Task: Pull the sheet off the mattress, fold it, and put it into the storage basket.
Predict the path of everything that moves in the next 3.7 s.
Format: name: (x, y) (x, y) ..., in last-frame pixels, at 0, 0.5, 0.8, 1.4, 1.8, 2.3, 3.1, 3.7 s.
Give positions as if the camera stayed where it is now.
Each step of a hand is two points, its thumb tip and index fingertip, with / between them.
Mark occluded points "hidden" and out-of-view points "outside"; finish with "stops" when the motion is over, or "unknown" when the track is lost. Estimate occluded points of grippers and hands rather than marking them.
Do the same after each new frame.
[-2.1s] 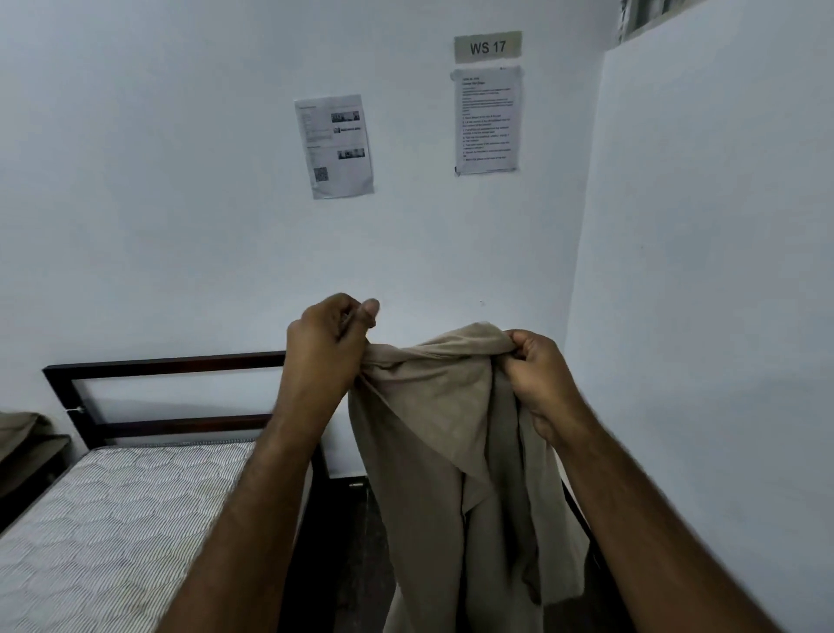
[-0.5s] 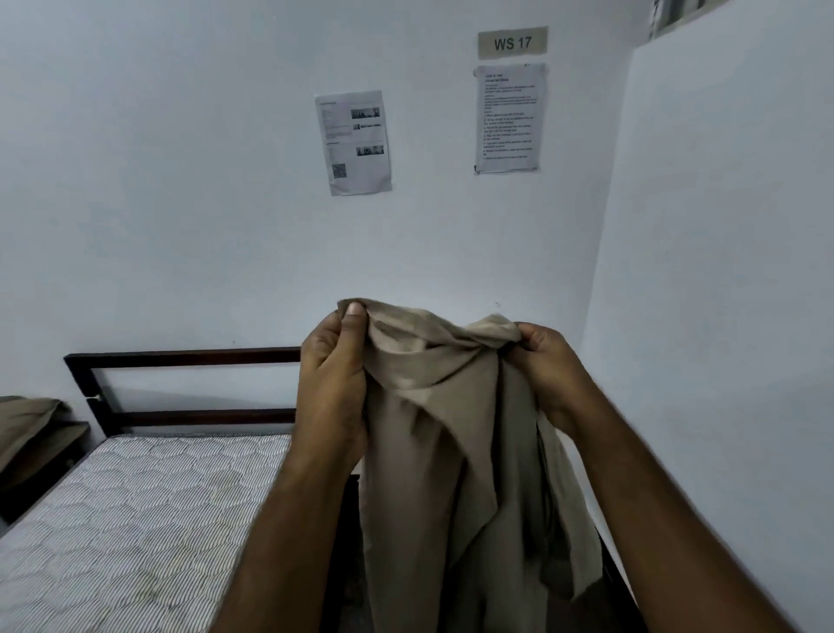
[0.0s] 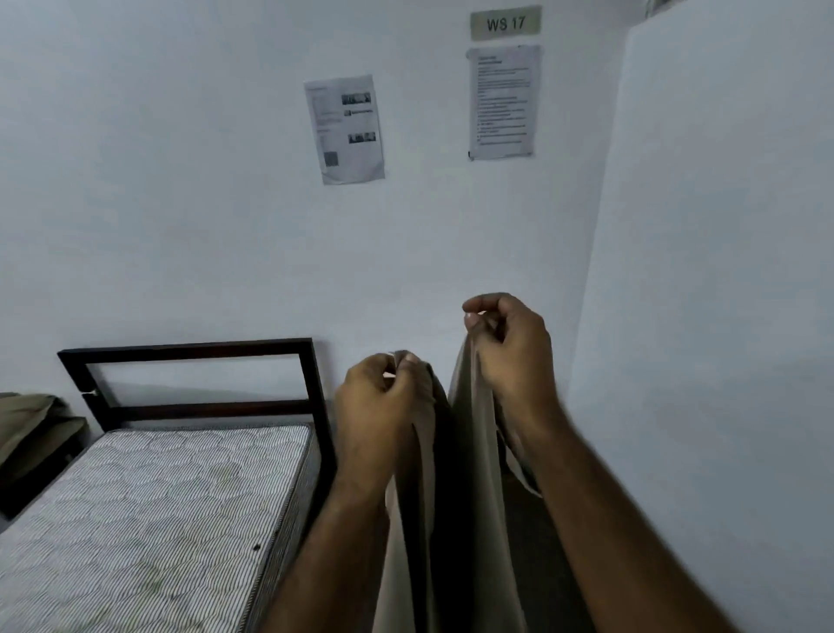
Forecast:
khaki bed sheet: (456, 502) (442, 543) (450, 555) (454, 562) (450, 580) (448, 572) (448, 565) (488, 388)
left hand: (406, 352)/(410, 382) (415, 389)/(430, 414) (415, 398)/(436, 415) (416, 395)/(445, 414) (413, 406)/(433, 418) (419, 417)/(451, 425) (447, 403)/(437, 423) (491, 238)/(474, 199)
right hand: (472, 318)/(464, 311) (435, 386)/(439, 351) (425, 391)/(428, 375) (438, 379)/(456, 368) (422, 410)/(414, 384) (447, 411)/(437, 386) (454, 404)/(451, 392) (493, 155)/(480, 177)

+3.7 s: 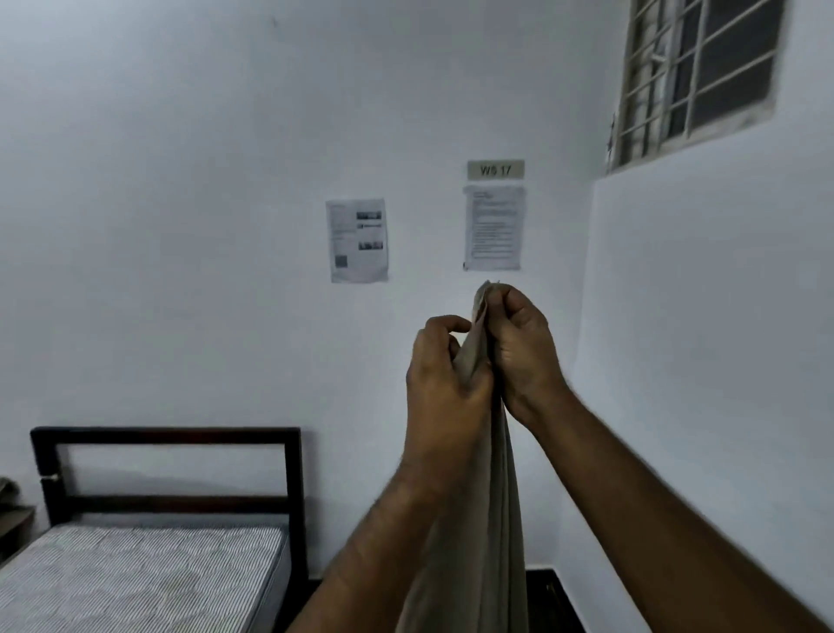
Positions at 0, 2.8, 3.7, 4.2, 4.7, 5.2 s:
khaki bed sheet: (485, 496) (480, 481) (489, 561) (495, 552) (479, 593) (441, 623)
left hand: (488, 360)/(474, 328) (568, 558)/(535, 560) (513, 632)/(485, 632) outside/(511, 610) outside outside/(276, 619)
right hand: (489, 293)/(479, 310) (495, 278)/(485, 276) (510, 347)/(500, 356) (529, 329)/(529, 321) (535, 355)/(533, 347) (515, 382)/(512, 376)

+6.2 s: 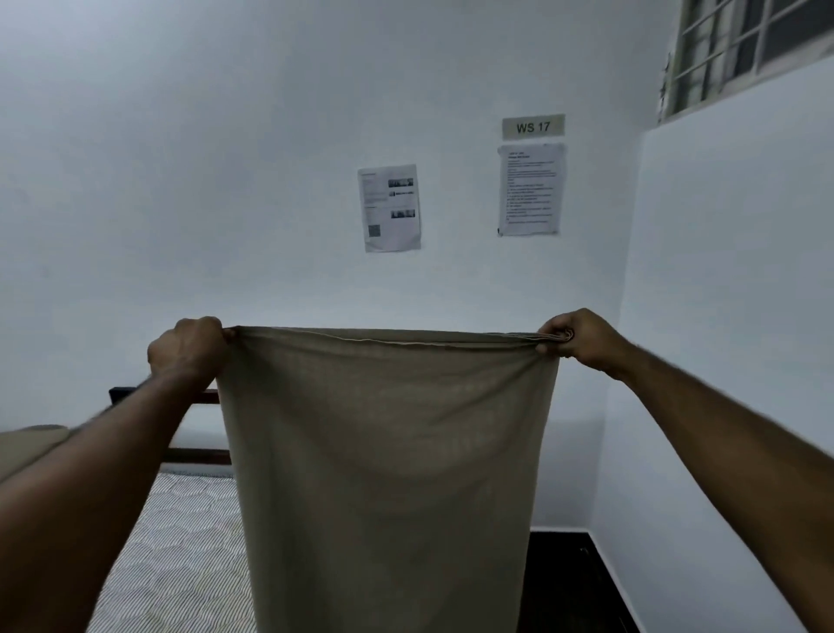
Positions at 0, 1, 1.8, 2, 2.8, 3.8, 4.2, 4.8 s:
khaki bed sheet: (388, 470) (413, 397) (416, 325) (447, 328) (428, 356) (445, 490) (430, 514) (418, 557)
left hand: (213, 336)/(212, 346) (212, 221)/(211, 235) (227, 119)/(224, 141) (222, 119)/(222, 139) (222, 183)/(238, 207) (428, 320)/(427, 332) (411, 354)/(413, 360) (395, 395)/(405, 391)
right hand: (534, 351)/(540, 348) (556, 223)/(563, 243) (608, 135)/(608, 145) (611, 149)/(609, 155) (612, 162)/(615, 166) (429, 300)/(436, 298) (419, 347)/(418, 339) (403, 393)/(413, 367)

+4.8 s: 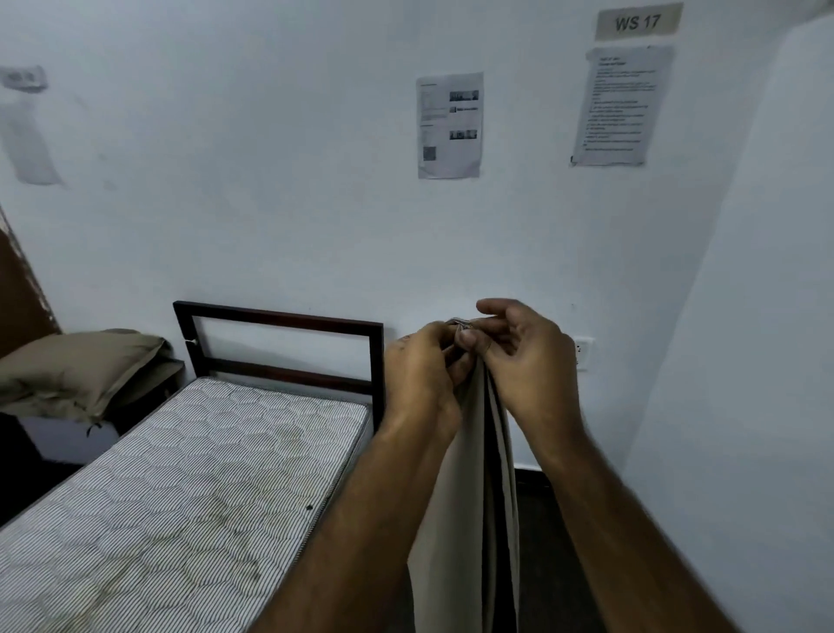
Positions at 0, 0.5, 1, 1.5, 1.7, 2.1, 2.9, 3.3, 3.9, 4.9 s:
khaki bed sheet: (469, 502) (475, 519) (473, 521) (508, 463) (517, 450) (502, 452) (524, 434) (520, 437) (518, 450) (502, 467)
left hand: (454, 334)/(467, 332) (447, 339)/(463, 338) (479, 364)/(478, 378) (494, 382)/(475, 343) (461, 389)/(469, 367) (434, 409)/(445, 397) (509, 460)/(531, 447) (540, 474)/(555, 454) (502, 496)/(490, 503) (457, 545)/(473, 527)
right hand: (464, 333)/(477, 305) (499, 357)/(505, 335) (505, 361)/(506, 337) (562, 265)/(548, 293) (566, 229)/(564, 261) (550, 237)/(543, 274) (547, 243)/(542, 278) (513, 273)/(517, 303) (501, 292)/(501, 302) (497, 300)/(495, 304)

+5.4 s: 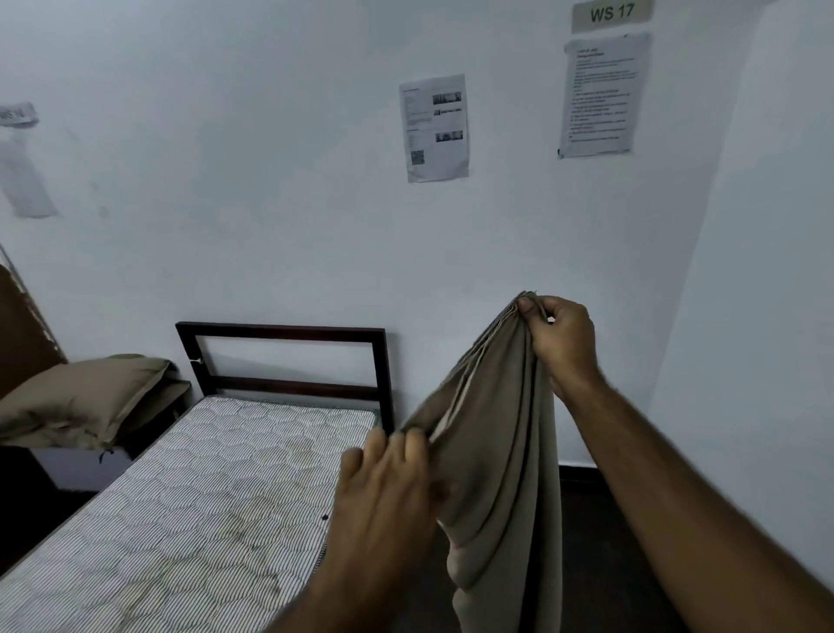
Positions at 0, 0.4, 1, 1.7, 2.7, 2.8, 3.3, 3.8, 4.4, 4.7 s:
khaki bed sheet: (502, 463) (505, 456) (448, 373) (477, 197) (486, 247) (494, 234) (480, 215) (476, 192) (470, 243) (469, 257)
left hand: (447, 489)/(421, 468) (449, 432)/(405, 444) (385, 231)/(378, 205) outside (381, 47)/(334, 15) outside outside outside outside (378, 5)/outside
right hand: (521, 297)/(516, 311) (554, 283)/(541, 309) (560, 220)/(554, 212) outside outside outside outside outside outside (511, 82)/outside

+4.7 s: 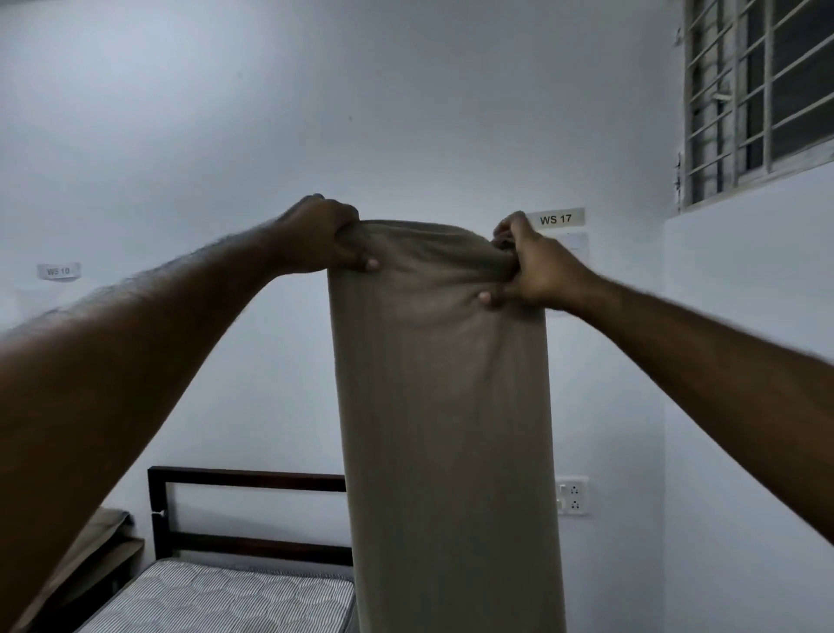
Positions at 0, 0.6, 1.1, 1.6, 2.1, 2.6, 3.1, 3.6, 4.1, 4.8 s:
khaki bed sheet: (450, 431) (409, 455) (410, 550) outside outside outside outside outside outside outside
left hand: (382, 257)/(341, 247) (276, 300)/(328, 309) (359, 525)/(350, 513) (335, 509)/(393, 520) (327, 492)/(362, 485) (293, 476)/(334, 495) outside (393, 592)/(415, 602) (402, 570)/(420, 568) (349, 619)/(352, 592)
right hand: (476, 301)/(497, 245) (420, 301)/(438, 295) (408, 358)/(428, 361) (468, 490)/(469, 490) outside (557, 610)/(515, 627) (548, 561)/(506, 573) (675, 552)/(567, 542) outside outside

